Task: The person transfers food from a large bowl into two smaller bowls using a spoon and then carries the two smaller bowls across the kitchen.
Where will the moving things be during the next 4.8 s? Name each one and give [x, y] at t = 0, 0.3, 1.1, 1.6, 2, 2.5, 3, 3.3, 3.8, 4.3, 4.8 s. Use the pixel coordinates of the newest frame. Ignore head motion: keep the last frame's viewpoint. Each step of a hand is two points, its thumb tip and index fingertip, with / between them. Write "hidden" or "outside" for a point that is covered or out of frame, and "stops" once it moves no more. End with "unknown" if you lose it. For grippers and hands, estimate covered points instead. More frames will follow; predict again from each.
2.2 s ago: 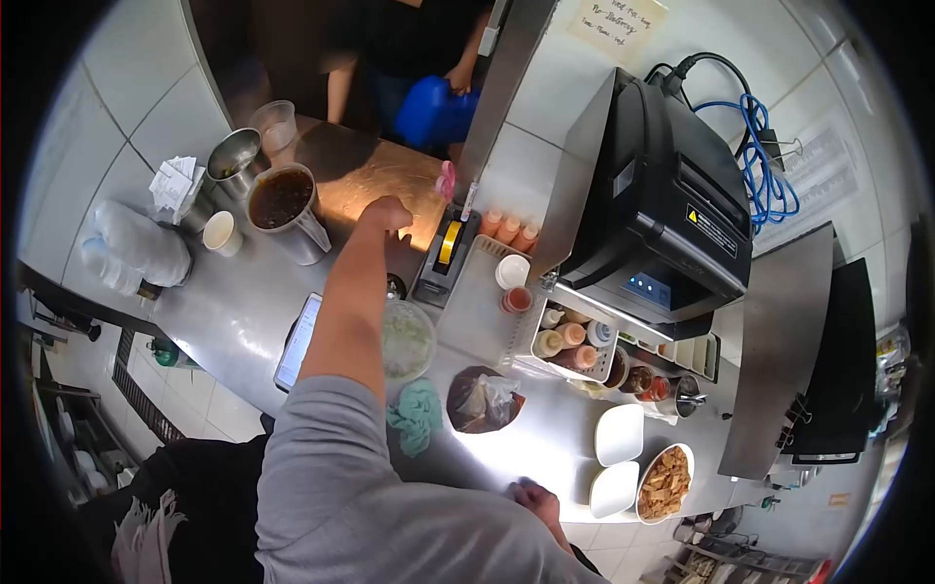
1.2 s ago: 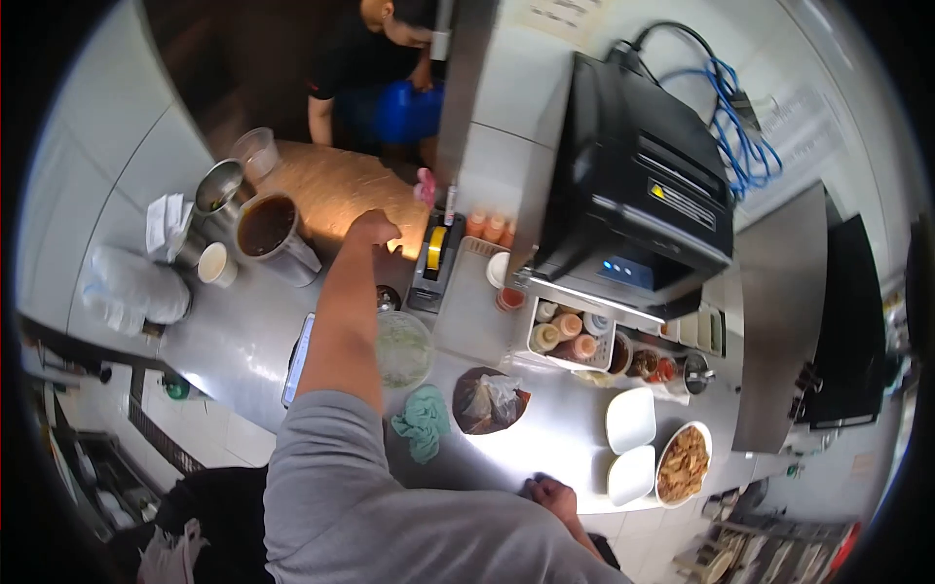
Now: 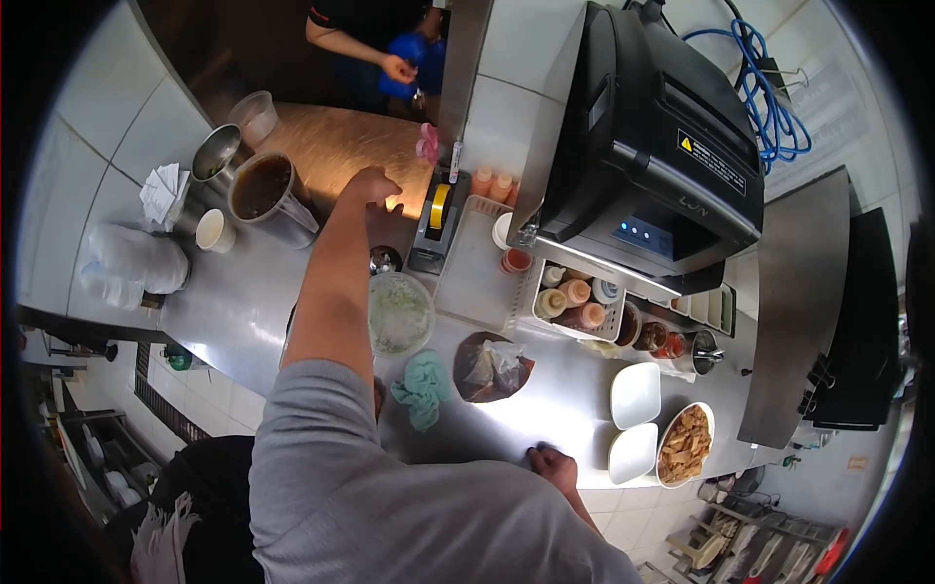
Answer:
metal spoon: hidden [362, 111] [355, 163] [627, 491] [668, 518] [694, 495] [690, 486] [686, 486] [686, 489] [718, 498] [713, 498]
left hand: [399, 191]/[386, 182] [365, 148]/[376, 161] [292, 146]/[302, 157] [606, 455]/[605, 461] [659, 502]/[650, 507] [621, 472]/[604, 464] [620, 467]/[616, 456] [623, 468]/[618, 458] [619, 471]/[617, 454] [620, 471]/[620, 445] [621, 472]/[621, 445]
right hand: [535, 453]/[538, 459] [536, 452]/[538, 457] [548, 494]/[547, 493] [651, 522]/[654, 503] [682, 522]/[675, 519] [699, 503]/[691, 497] [698, 493]/[689, 486] [693, 496]/[685, 490] [688, 501]/[683, 496] [723, 512]/[716, 506] [720, 509]/[712, 504]

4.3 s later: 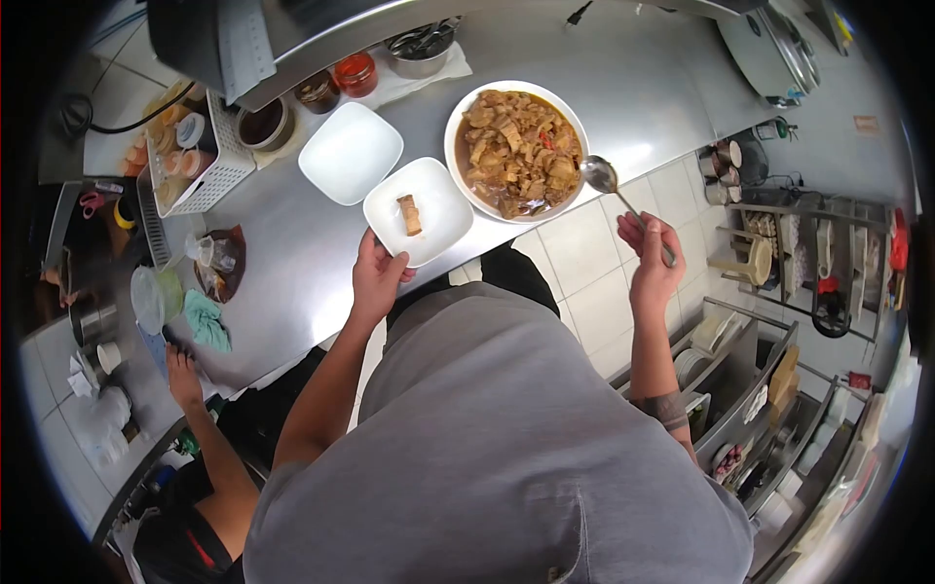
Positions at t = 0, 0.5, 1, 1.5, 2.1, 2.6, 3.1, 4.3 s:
metal spoon: [622, 200] [611, 204] [583, 207] [552, 213] [528, 211] [542, 217] [541, 220] [526, 205]
right hand: [656, 222]/[641, 216] [649, 218]/[629, 215] [616, 217]/[599, 212] [594, 222]/[575, 218] [583, 212]/[564, 217] [619, 208]/[579, 220] [594, 202]/[570, 223] [562, 219]/[548, 210]

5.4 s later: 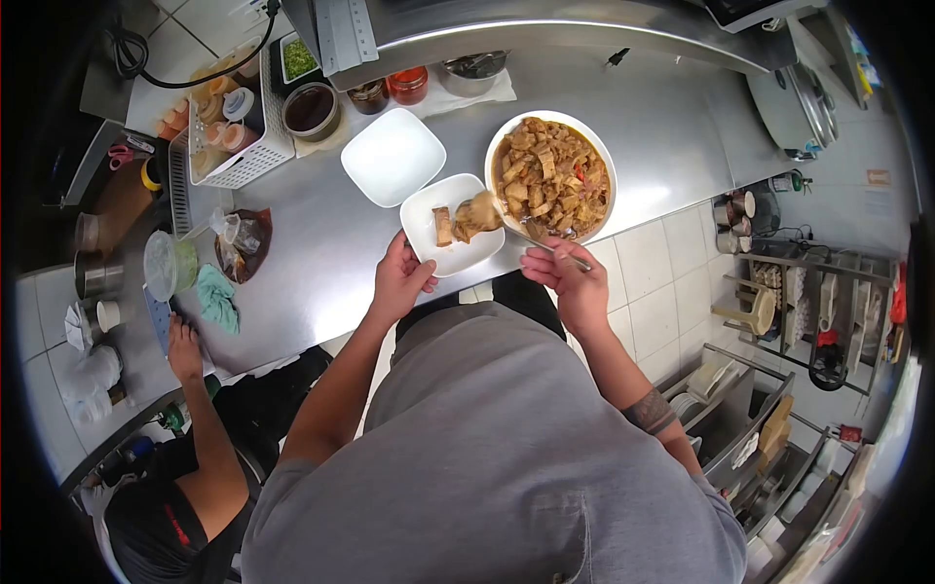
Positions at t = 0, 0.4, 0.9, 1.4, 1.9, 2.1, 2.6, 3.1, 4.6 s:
metal spoon: [526, 237] [522, 235] [552, 232] [554, 231] [538, 184] [542, 222] [545, 221] [563, 234] [553, 230]
right hand: [562, 247]/[547, 240] [563, 253]/[551, 244] [597, 237]/[587, 244] [603, 233]/[582, 243] [599, 180]/[571, 194] [610, 208]/[583, 221] [583, 231]/[575, 234] [604, 249]/[591, 246] [590, 237]/[577, 242]

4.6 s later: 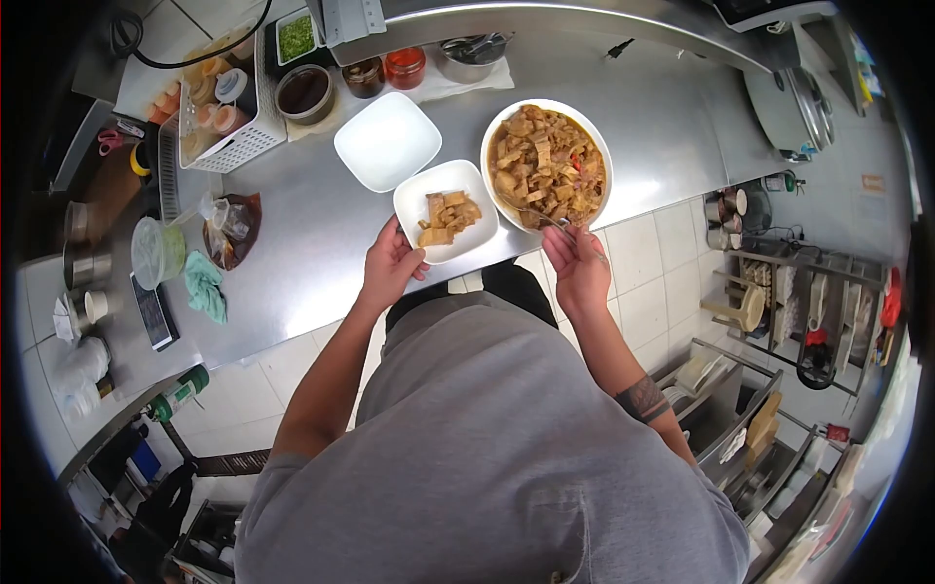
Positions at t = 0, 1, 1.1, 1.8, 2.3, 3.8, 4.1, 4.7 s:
metal spoon: [549, 219] [577, 171] [573, 173] [539, 214] [533, 207] [534, 217] [535, 212] [551, 221]
right hand: [586, 227]/[573, 231] [649, 204]/[610, 200] [648, 202]/[609, 199] [563, 235]/[560, 225] [563, 228]/[555, 220] [583, 240]/[571, 233] [577, 234]/[564, 227] [583, 234]/[569, 225]

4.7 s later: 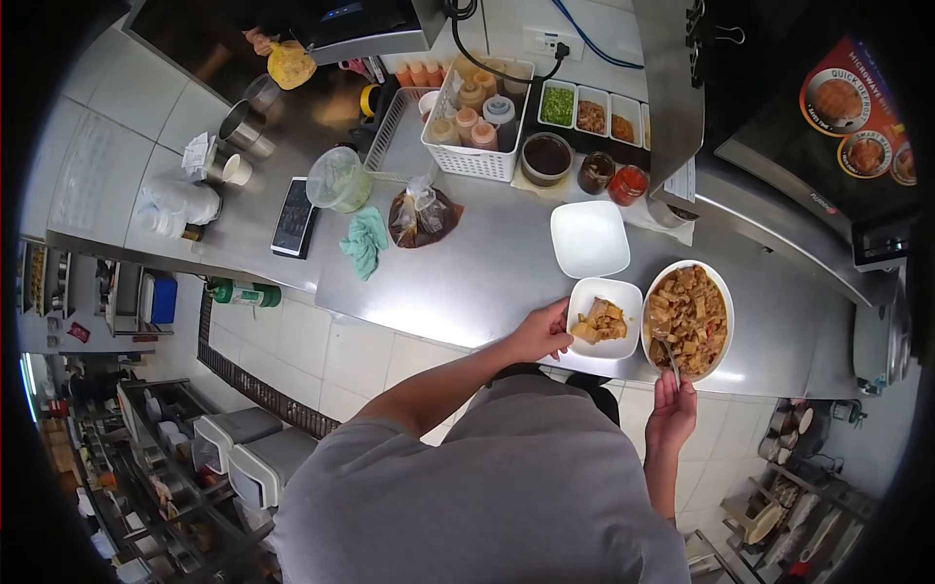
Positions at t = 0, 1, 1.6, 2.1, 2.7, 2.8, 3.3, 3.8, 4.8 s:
metal spoon: [673, 365] [656, 355] [670, 358] [647, 351] [664, 360] [663, 355] [668, 361] [657, 363] [667, 354]
left hand: [570, 339]/[581, 296] [573, 338]/[581, 299] [571, 338]/[579, 299] [576, 332]/[576, 297] [583, 323]/[582, 308] [582, 325]/[582, 308] [578, 327]/[583, 309] [573, 317]/[579, 307] [574, 317]/[579, 306]
right hand: [691, 386]/[683, 374] [679, 380]/[671, 372] [689, 380]/[680, 371] [664, 379]/[658, 371] [695, 391]/[682, 383] [691, 384]/[679, 378] [686, 390]/[677, 385] [671, 393]/[659, 387] [680, 382]/[672, 375]

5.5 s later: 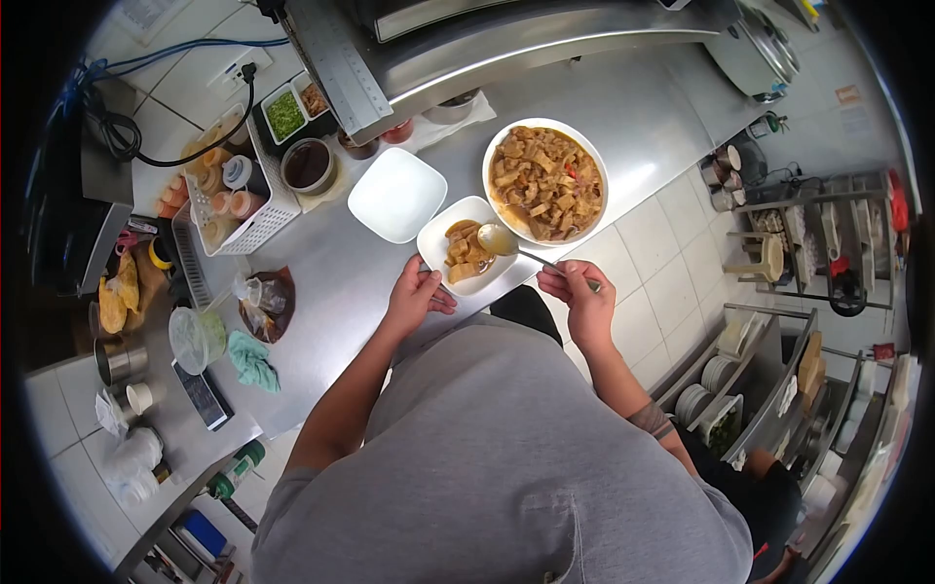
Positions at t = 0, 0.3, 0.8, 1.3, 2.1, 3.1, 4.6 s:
metal spoon: [530, 255] [547, 231] [565, 166] [572, 176] [532, 246] [556, 238] [516, 252]
right hand: [574, 260]/[561, 265] [601, 243]/[582, 244] [591, 177]/[585, 177] [601, 179]/[592, 183] [569, 254]/[558, 255] [604, 251]/[587, 249] [553, 271]/[543, 263]

